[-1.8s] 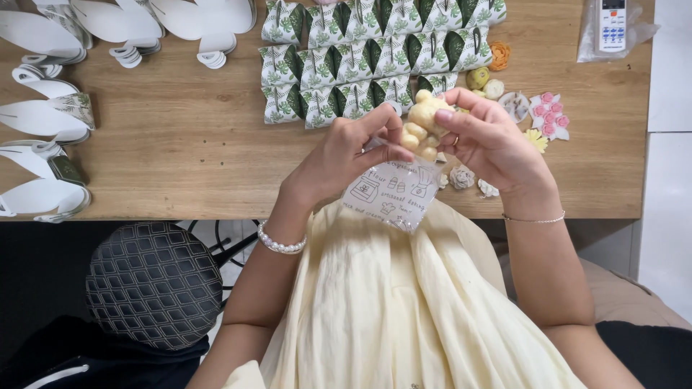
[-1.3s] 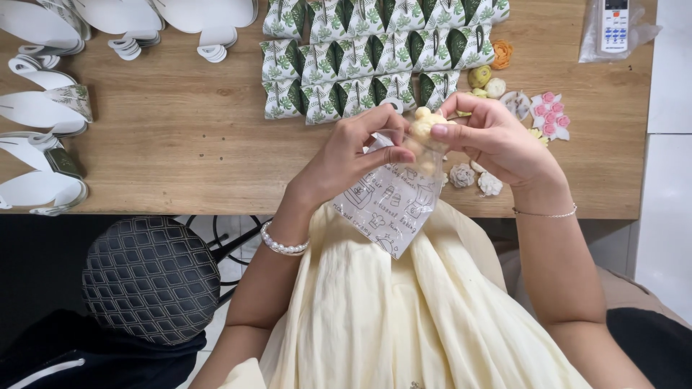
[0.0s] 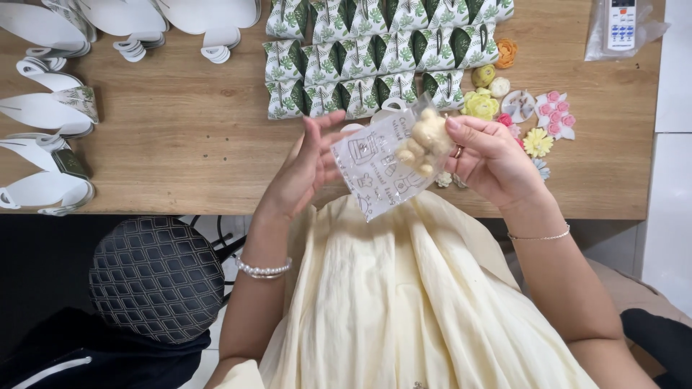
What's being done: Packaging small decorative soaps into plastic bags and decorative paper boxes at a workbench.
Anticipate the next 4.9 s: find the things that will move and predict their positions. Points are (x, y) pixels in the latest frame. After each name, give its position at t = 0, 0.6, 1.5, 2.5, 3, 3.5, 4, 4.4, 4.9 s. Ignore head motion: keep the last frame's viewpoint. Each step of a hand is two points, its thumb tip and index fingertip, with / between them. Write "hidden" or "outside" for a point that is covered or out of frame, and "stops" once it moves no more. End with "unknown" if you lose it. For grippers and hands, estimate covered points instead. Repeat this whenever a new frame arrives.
cream bear-shaped soap: (426, 143) (421, 147) (417, 155) (425, 159) (405, 125) (406, 124) (411, 115) (411, 115) (413, 126)
printed clear plastic bag: (387, 162) (405, 152) (436, 160) (455, 158) (411, 104) (408, 104) (413, 105) (417, 111) (416, 111)
left hand: (310, 122)/(342, 115) (399, 153)/(399, 142) (426, 176)/(429, 151) (438, 177)/(426, 123) (387, 125)/(388, 112) (394, 95)/(393, 99) (390, 99)/(348, 40) (388, 106)/(378, 103) (384, 83)/(371, 87)
right hand: (453, 122)/(434, 127) (455, 129)/(435, 131) (442, 147)/(468, 116) (447, 159)/(446, 135) (441, 118)/(430, 115) (450, 91)/(443, 87) (456, 99)/(480, 53) (461, 98)/(461, 88) (465, 84)/(489, 45)

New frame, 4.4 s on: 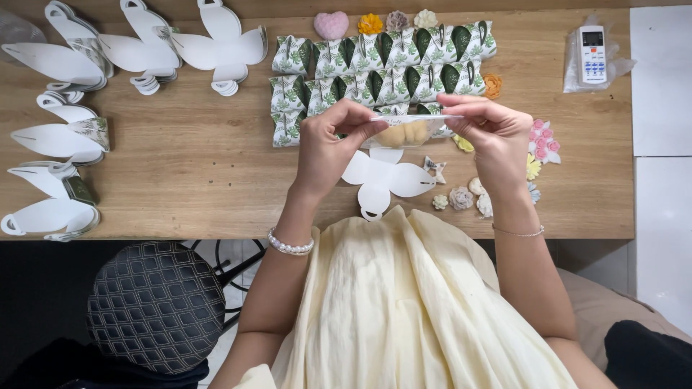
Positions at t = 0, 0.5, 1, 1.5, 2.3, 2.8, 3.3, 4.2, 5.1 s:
cream bear-shaped soap: (403, 133) (406, 142) (403, 143) (397, 144) (423, 109) (385, 165) (379, 166) (378, 164) (393, 171)
printed clear plastic bag: (409, 129) (408, 129) (404, 132) (399, 141) (426, 115) (385, 167) (380, 170) (378, 166) (393, 172)
leaf-print folding paper box: (381, 175) (381, 175) (381, 175) (381, 175) (381, 175) (382, 164) (382, 168) (385, 167) (397, 164)
left hand: (383, 125)/(373, 122) (379, 105)/(367, 108) (389, 127)/(395, 101) (396, 172)/(385, 124) (413, 132)/(436, 72) (359, 149)/(349, 133) (355, 176)/(348, 154) (377, 152)/(372, 144) (386, 171)/(376, 151)
right hand: (448, 117)/(447, 108) (451, 105)/(470, 71) (416, 161)/(418, 110) (409, 164)/(409, 117) (428, 123)/(426, 89) (388, 161)/(391, 158) (382, 167)/(393, 156) (384, 168)/(389, 153) (410, 187)/(418, 176)

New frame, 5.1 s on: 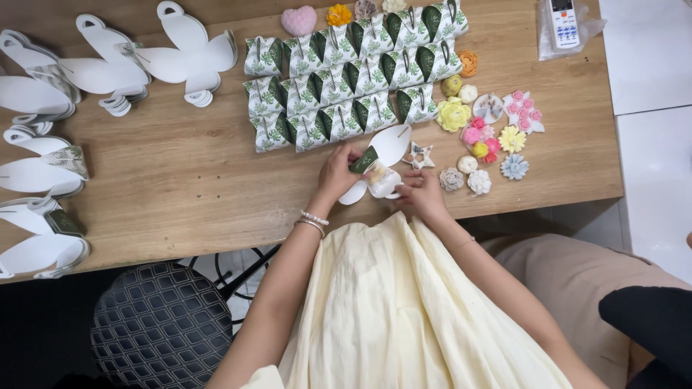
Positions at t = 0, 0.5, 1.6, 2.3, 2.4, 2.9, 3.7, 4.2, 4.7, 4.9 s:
leaf-print folding paper box: (377, 170) (369, 164) (374, 161) (367, 161) (367, 161) (370, 161) (371, 163) (366, 163) (363, 168) (363, 170)
left hand: (370, 175)/(357, 156) (365, 177)/(356, 161) (377, 176)/(373, 162) (367, 164)/(370, 150) (368, 163)/(370, 148) (370, 162)/(371, 152) (368, 158)/(372, 148) (363, 152)/(357, 153) (353, 150)/(348, 153) (356, 151)/(356, 161)
right hand: (395, 188)/(402, 176) (375, 170)/(374, 155) (397, 140)/(402, 136) (381, 159)/(384, 154) (378, 158)/(381, 152) (381, 155)/(378, 149) (376, 157)/(375, 152) (375, 159)/(374, 155) stops

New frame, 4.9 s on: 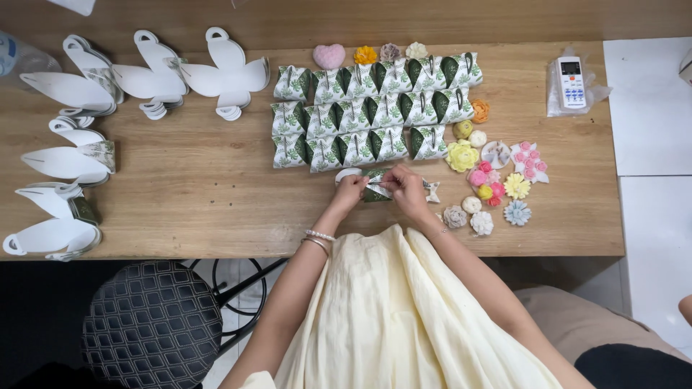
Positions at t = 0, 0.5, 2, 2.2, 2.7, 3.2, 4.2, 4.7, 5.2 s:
leaf-print folding paper box: (374, 186) (371, 186) (370, 181) (369, 180) (372, 183) (372, 179) (372, 180) (370, 177) (364, 174)
left hand: (370, 177)/(369, 187) (369, 173)/(365, 177) (369, 185)/(363, 176) (363, 179)/(361, 175) (367, 181)/(361, 175) (370, 181)/(365, 167) (366, 175)/(368, 171) (362, 178)/(359, 175) (355, 178)/(351, 177)
right hand: (383, 183)/(386, 181) (380, 187)/(377, 181) (377, 182)/(377, 173) (377, 179)/(377, 175) (376, 175)/(378, 177) (384, 175)/(381, 175) (379, 170)/(377, 176) (380, 171)/(380, 178) (373, 174)/(376, 179)

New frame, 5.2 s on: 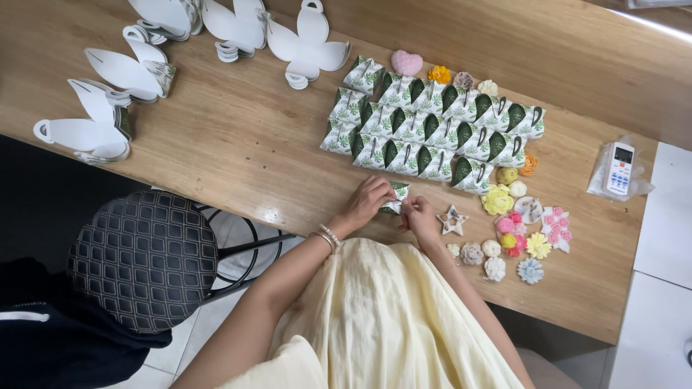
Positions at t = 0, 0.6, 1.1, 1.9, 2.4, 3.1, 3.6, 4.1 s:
leaf-print folding paper box: (395, 198) (327, 125) (318, 86) (307, 93) (307, 93) (307, 93) (314, 100) (325, 61)
stack of white paper box blanks: (310, 52) (310, 52) (310, 52) (298, 45) (263, 36) (238, 139) (231, 125) (231, 125)
left hand: (392, 198)/(389, 195) (313, 109)/(307, 111) (302, 74)/(298, 76) (275, 41)/(258, 50) (240, 58)/(234, 57) (228, 164)/(218, 163) (293, 106)/(314, 67) (317, 70)/(327, 41)
right hand: (405, 200)/(405, 207) (420, 206)/(417, 210) (405, 210)/(403, 219) (401, 215)/(401, 222) (398, 213)/(398, 220) (382, 216)/(385, 222) (398, 227)/(400, 233) (410, 247)/(411, 252)

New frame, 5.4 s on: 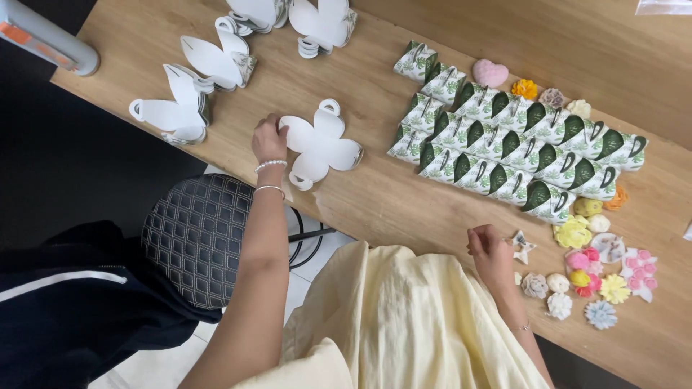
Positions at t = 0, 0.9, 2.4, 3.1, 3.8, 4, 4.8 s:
white petal-shaped paper box blank: (319, 143) (401, 157) (614, 239) stops
left hand: (287, 129)/(278, 121) (342, 115)/(342, 116) outside outside outside outside outside
right hand: (470, 233)/(472, 235) (504, 248)/(502, 251) outside outside outside outside outside

